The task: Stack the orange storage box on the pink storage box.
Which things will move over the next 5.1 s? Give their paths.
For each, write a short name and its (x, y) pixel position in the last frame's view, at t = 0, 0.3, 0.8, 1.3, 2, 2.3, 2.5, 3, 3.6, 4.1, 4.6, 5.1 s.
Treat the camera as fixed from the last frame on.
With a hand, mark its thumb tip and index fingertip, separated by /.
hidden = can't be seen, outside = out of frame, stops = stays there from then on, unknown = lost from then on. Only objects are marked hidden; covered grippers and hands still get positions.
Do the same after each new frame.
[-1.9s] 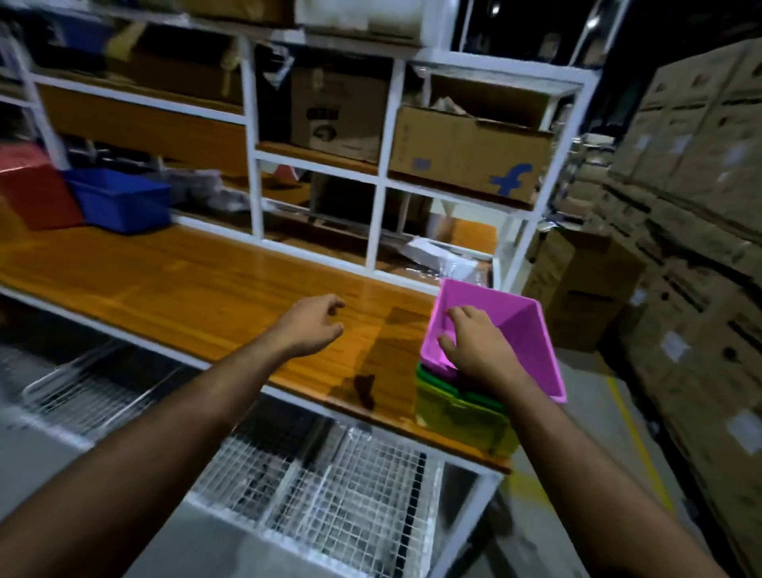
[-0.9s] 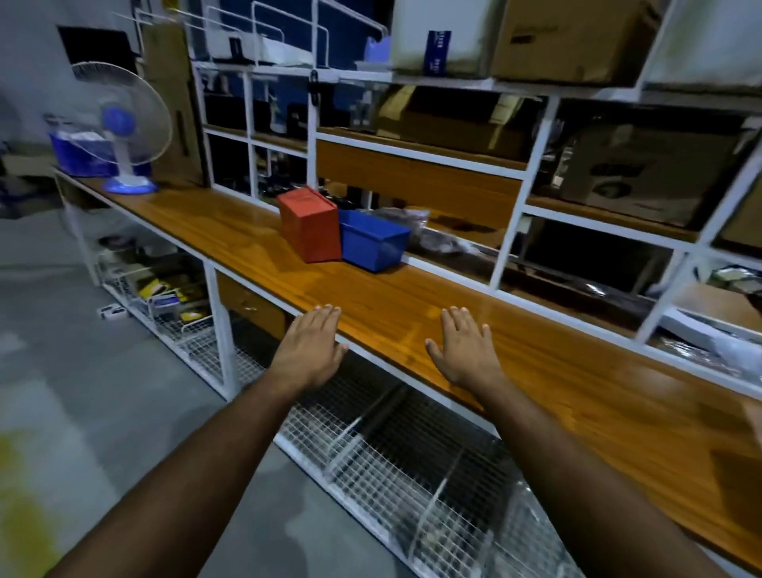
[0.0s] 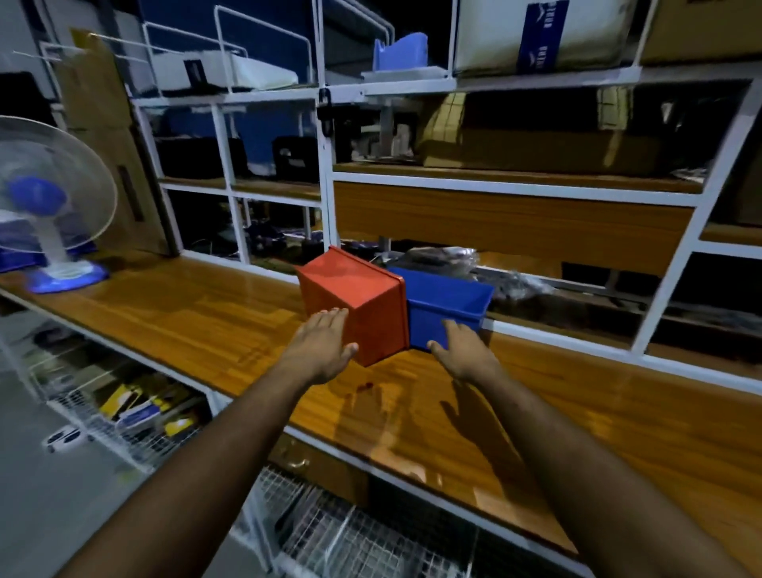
orange storage box: (357, 305) (355, 300) (352, 312) (321, 329) (314, 350) (326, 373) (330, 393) (359, 420) (401, 404) (434, 406) outside hidden
left hand: (355, 340)/(341, 303) (336, 307)/(331, 282) (332, 292)/(334, 275) (291, 292)/(286, 293) (266, 322)/(267, 305) (317, 334)/(331, 315) (337, 336)/(356, 325) (352, 336)/(358, 338) (352, 339)/(351, 343) (364, 351)/(385, 333) (601, 467)/(625, 467) unknown
right hand: (428, 341)/(445, 321) (390, 287)/(404, 283) (365, 298)/(379, 288) (275, 319)/(280, 306) (344, 342)/(346, 341) (364, 348)/(360, 343) (383, 354)/(374, 345) (403, 344)/(398, 326) (441, 374)/(441, 375) (485, 402)/(471, 385) outside unknown

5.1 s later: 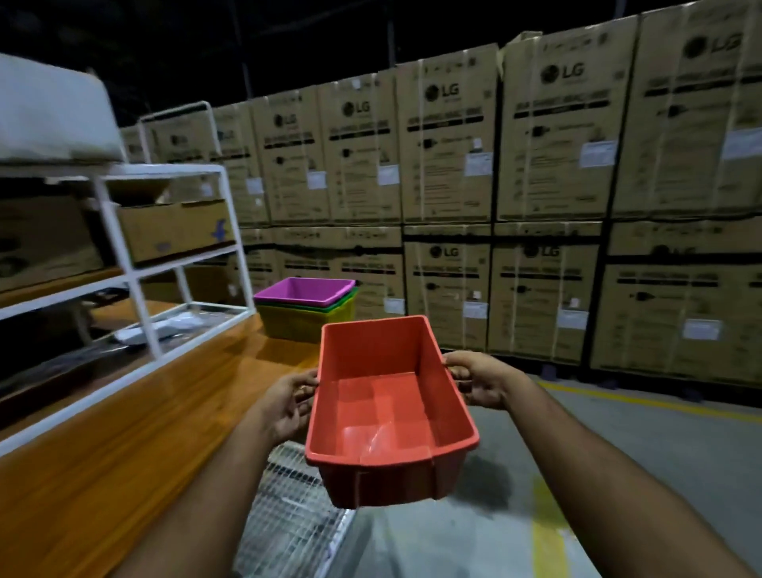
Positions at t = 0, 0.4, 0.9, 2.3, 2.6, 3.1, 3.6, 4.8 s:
orange storage box: (386, 405) (450, 336) (409, 262) (319, 257) (321, 259) (324, 256) (327, 261) (325, 281)
left hand: (318, 388)/(328, 372) (401, 317)/(403, 315) (371, 254)/(374, 252) (280, 267)/(279, 263) (282, 269)/(281, 266) (285, 265)/(285, 262) (286, 271)/(289, 267) (290, 299)/(288, 297)
right hand: (441, 365)/(436, 364) (493, 312)/(487, 312) (438, 244)/(433, 244) (315, 252)/(307, 253) (317, 254)/(309, 256) (318, 250)/(310, 253) (320, 255)/(314, 259) (324, 278)/(321, 280)

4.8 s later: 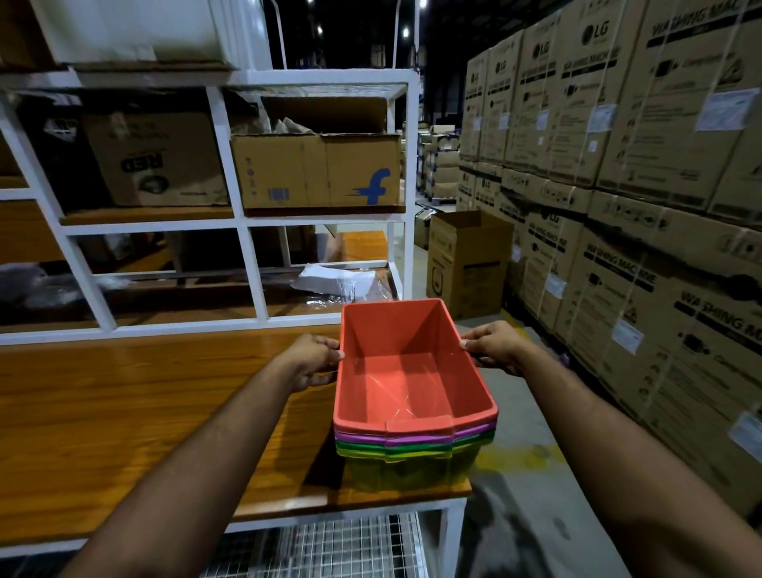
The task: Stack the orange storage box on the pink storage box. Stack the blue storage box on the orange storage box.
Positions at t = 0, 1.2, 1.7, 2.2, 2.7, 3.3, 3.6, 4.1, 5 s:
orange storage box: (407, 369) (282, 357) stops
left hand: (340, 357)/(347, 350) (225, 380)/(224, 367) outside outside outside outside outside outside outside
right hand: (464, 345)/(460, 345) (294, 359)/(302, 332) outside outside outside outside outside outside outside

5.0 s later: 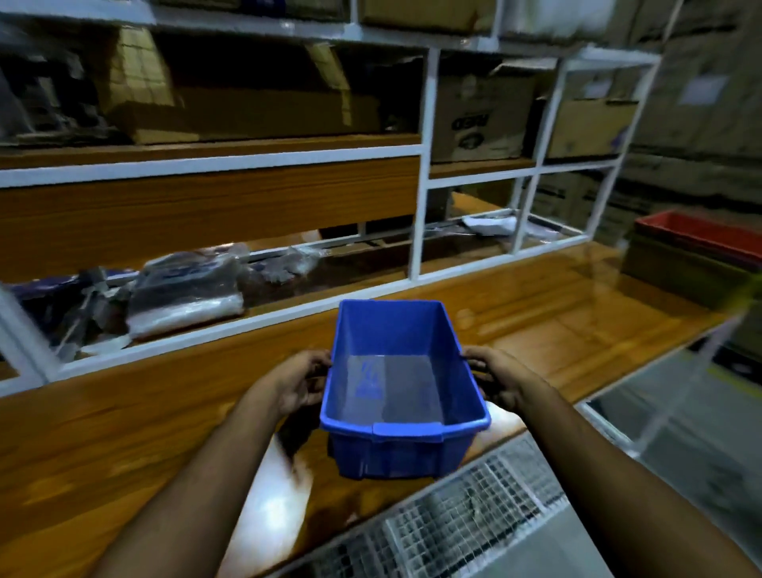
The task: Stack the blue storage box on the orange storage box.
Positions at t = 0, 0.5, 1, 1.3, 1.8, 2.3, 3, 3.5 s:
blue storage box: (398, 387) (673, 437) outside outside outside outside (672, 226) (655, 247)
left hand: (333, 366)/(344, 358) (640, 402)/(655, 393) outside outside outside outside (743, 193)/(747, 193) (731, 226)/(726, 222)
right hand: (460, 356)/(453, 359) outside outside outside outside outside outside (755, 212)/(742, 212)

